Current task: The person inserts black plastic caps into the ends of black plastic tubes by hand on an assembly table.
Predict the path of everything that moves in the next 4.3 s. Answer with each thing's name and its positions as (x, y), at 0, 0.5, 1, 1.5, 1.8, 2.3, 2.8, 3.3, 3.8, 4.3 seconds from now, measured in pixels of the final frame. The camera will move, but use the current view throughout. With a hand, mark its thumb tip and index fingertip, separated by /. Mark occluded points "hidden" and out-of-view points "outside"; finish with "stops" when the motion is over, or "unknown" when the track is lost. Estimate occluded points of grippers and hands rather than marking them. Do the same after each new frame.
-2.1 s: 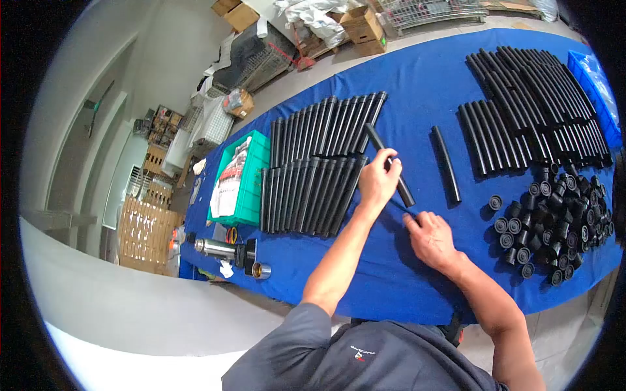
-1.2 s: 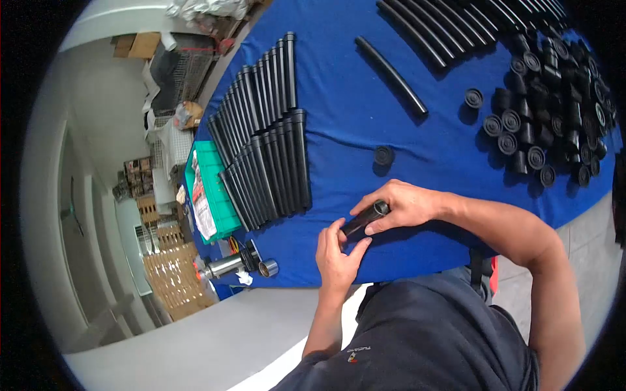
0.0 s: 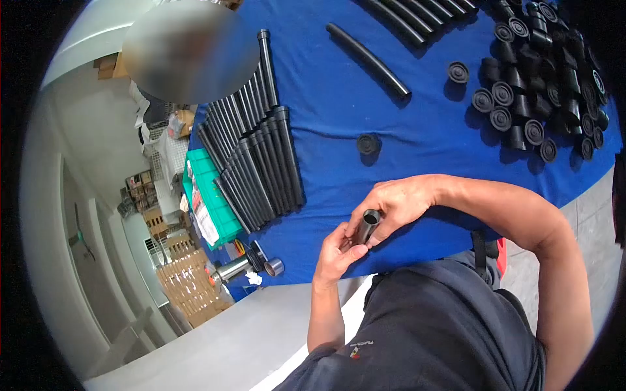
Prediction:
black plastic tube: (363, 231) (341, 225) (350, 221) (354, 235) (358, 235) (353, 230) (296, 218) (294, 206) (307, 215) (306, 214)
black plastic cap: (368, 145) (368, 145) (368, 145) (368, 145) (368, 145) (368, 145) (366, 147) (364, 148) (359, 180) (355, 183)
left hand: (367, 249)/(363, 223) (326, 232)/(334, 223) (360, 224)/(343, 212) (357, 248)/(356, 225) (354, 246)/(359, 224) (385, 258)/(405, 233) (318, 205)/(312, 194) (319, 194)/(305, 183) (325, 205)/(312, 198) (329, 201)/(317, 195)
right hand: (375, 247)/(348, 238) (369, 231)/(348, 214) (370, 229)/(348, 217) (368, 242)/(345, 233) (371, 246)/(348, 234) (361, 224)/(358, 216) (352, 199)/(336, 156) (363, 166)/(355, 143) (360, 196)/(349, 177) (358, 197)/(345, 180)

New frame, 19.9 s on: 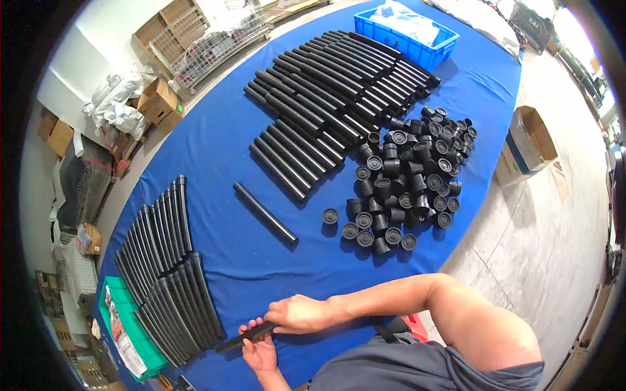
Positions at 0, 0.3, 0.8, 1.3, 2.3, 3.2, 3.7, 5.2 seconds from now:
black plastic tube: hidden hidden hidden hidden (251, 335) (123, 268) (131, 273) hidden
black plastic cap: hidden hidden hidden hidden (284, 311) (113, 241) (119, 247) hidden
left hand: (245, 341)/(243, 328) (246, 341)/(244, 328) (248, 344)/(246, 332) (248, 341)/(244, 330) (226, 359)/(207, 352) (125, 269)/(119, 271) (132, 268)/(127, 271) (144, 234)/(141, 234)
right hand: (278, 334)/(276, 322) (280, 334)/(280, 322) (279, 335)/(282, 324) (277, 334)/(275, 322) (277, 326)/(277, 320) (269, 309)/(261, 299) (270, 307)/(264, 299) (273, 315)/(273, 315)

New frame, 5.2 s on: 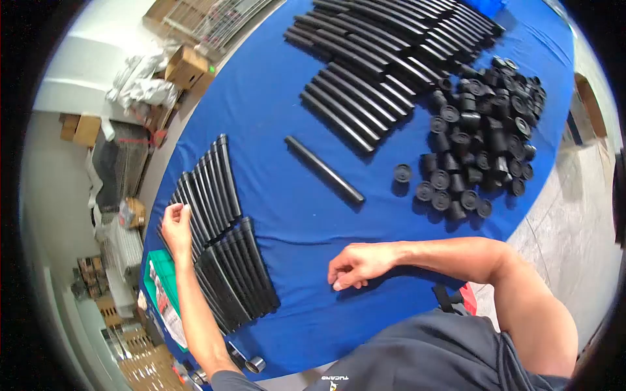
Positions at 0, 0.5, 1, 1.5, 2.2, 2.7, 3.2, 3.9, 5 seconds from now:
black plastic cap: (402, 173) (366, 183) (330, 193) (298, 202) stops
black plastic tube: (325, 169) (325, 169) (325, 169) (325, 169) (323, 168) (322, 289) (331, 298) (329, 297) (314, 316)
left hand: (185, 206)/(182, 206) (408, 194)/(415, 163) (332, 186)/(321, 162) (290, 202)/(273, 179) (356, 182)/(342, 174) (332, 297)/(312, 286) (340, 302)/(325, 294) (333, 308)/(311, 301) (333, 321)/(325, 308)
right hand: (336, 289)/(334, 286) (345, 295)/(349, 291) (342, 295)/(343, 290) (343, 294)/(343, 290) (341, 293)/(343, 289) (353, 310)/(329, 299) (344, 314)/(314, 289) (340, 311)/(318, 294) (354, 321)/(321, 298)

